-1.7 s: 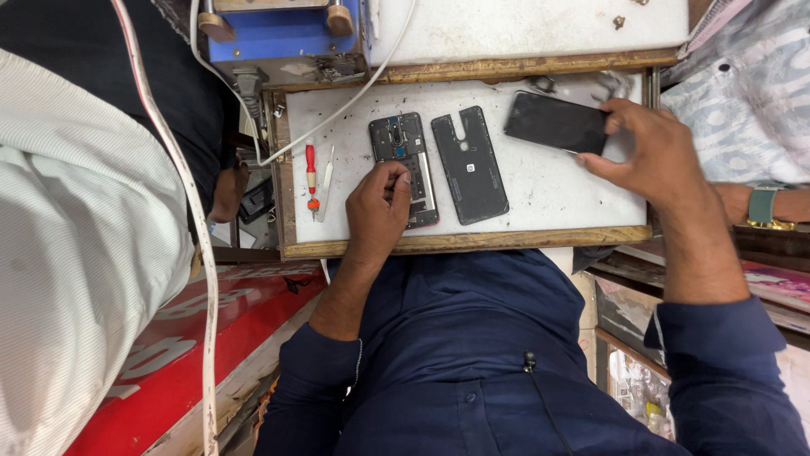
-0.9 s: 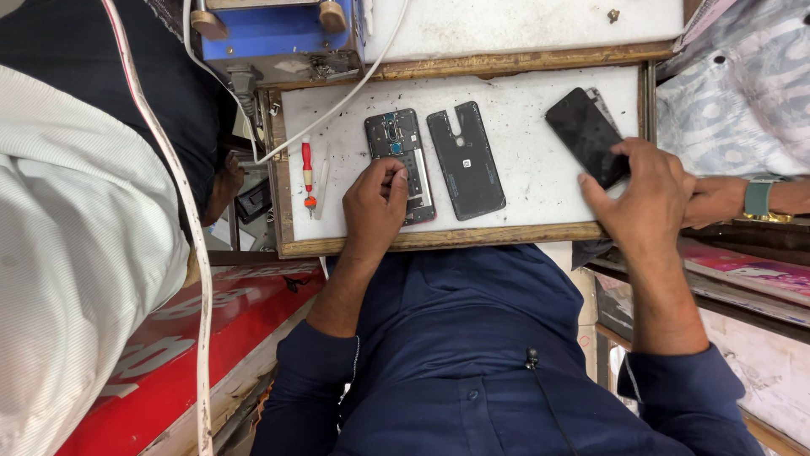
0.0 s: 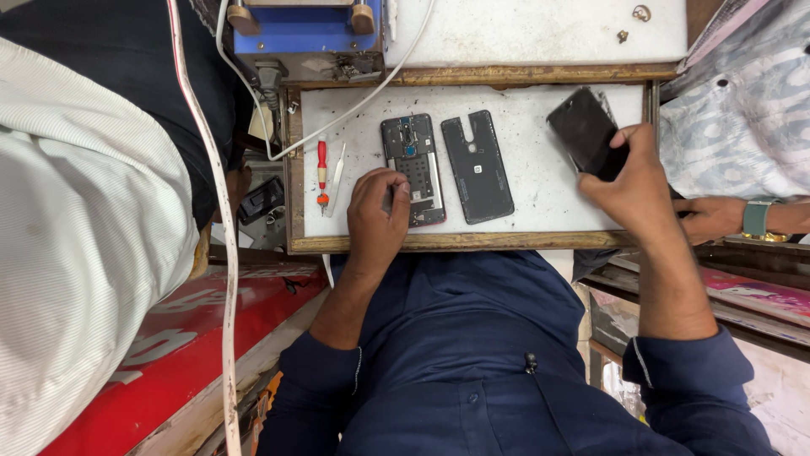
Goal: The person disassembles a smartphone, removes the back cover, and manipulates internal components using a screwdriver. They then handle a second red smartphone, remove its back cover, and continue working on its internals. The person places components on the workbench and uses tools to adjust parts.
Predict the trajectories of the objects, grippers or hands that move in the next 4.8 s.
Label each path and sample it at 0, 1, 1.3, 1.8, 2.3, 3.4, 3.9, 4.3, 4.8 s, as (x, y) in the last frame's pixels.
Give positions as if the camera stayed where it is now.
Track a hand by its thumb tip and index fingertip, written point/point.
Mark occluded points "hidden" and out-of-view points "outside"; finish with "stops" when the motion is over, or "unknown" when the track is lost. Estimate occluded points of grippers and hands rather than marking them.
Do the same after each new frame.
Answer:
black phone screen with metal frame: (591, 137) (586, 22) stops
opened smartphone body: (413, 170) (425, 166) (452, 163) stops
black phone back cover: (477, 167) (480, 165) (504, 162) stops
red screwdriver: (321, 174) (321, 174) (321, 174) (321, 174) (324, 153) (414, 143) (436, 140) stops
left hand: (405, 185)/(400, 180) (423, 187)/(420, 182) (451, 191)/(449, 182) (495, 181)/(499, 163) (355, 169)/(344, 154) (430, 141)/(412, 110) (455, 143)/(448, 114) (445, 145)/(444, 124) (448, 137)/(450, 114)
right hand: (586, 173)/(621, 138) (477, 195)/(488, 146) (498, 194)/(509, 154) (520, 178)/(526, 152) (533, 174)/(530, 156) (524, 183)/(518, 173) (522, 183)/(517, 173) (501, 193)/(493, 181) (466, 197)/(461, 177)

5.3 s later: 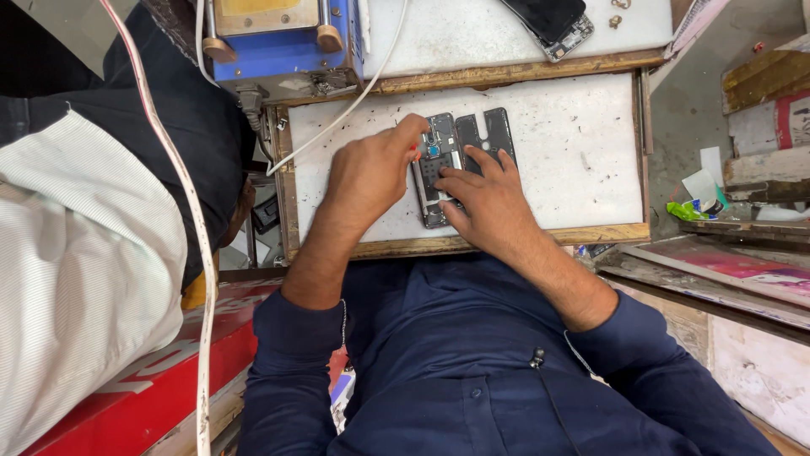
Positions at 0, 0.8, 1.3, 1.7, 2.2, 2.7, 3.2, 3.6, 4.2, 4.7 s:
red screwdriver: (414, 153) (408, 146) (404, 151) (398, 147) (398, 148) (398, 150) (401, 151) (426, 151) stops
left hand: (418, 147)/(415, 123) (415, 149)/(402, 128) (412, 145)/(399, 126) (407, 144)/(393, 126) (408, 144)/(394, 125) (408, 148)/(394, 125) (411, 149)/(394, 125) (422, 155)/(427, 130) (421, 144)/(419, 126) (428, 146)/(420, 128)
right hand: (444, 206)/(439, 183) (444, 205)/(440, 184) (442, 182)/(438, 156) (430, 176)/(425, 154) (426, 173)/(424, 158) (426, 174)/(425, 158) (467, 176)/(478, 168) (494, 172)/(495, 166) (486, 169)/(488, 164) (479, 168)/(481, 163)

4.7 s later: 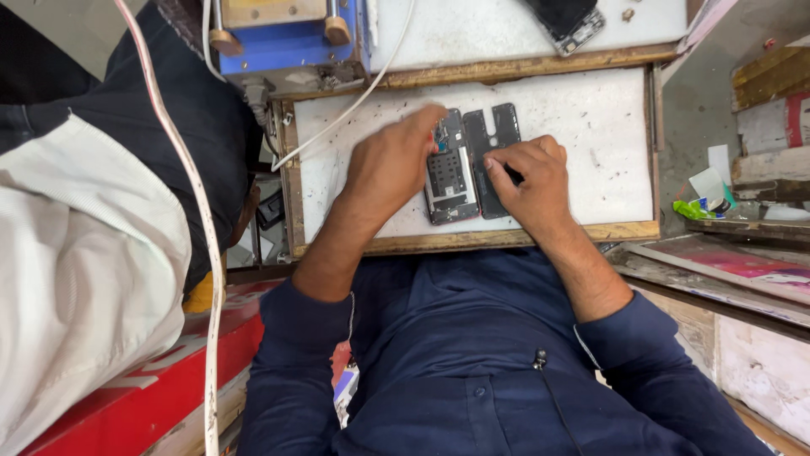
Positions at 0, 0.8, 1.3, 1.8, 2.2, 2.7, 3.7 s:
red screwdriver: (432, 144) (436, 140) (436, 138) (445, 147) (443, 132) (459, 134) (451, 126)
left hand: (437, 140)/(430, 122) (443, 142)/(436, 118) (443, 141)/(435, 117) (458, 146)/(440, 118) (453, 130)/(438, 103) (462, 137)/(459, 102) (464, 131)/(446, 115)
right hand: (488, 163)/(490, 159) (491, 161)/(492, 158) (490, 163)/(491, 160) (484, 175)/(486, 157) (500, 167)/(490, 156) (509, 159)/(494, 148) (507, 163)/(493, 149)

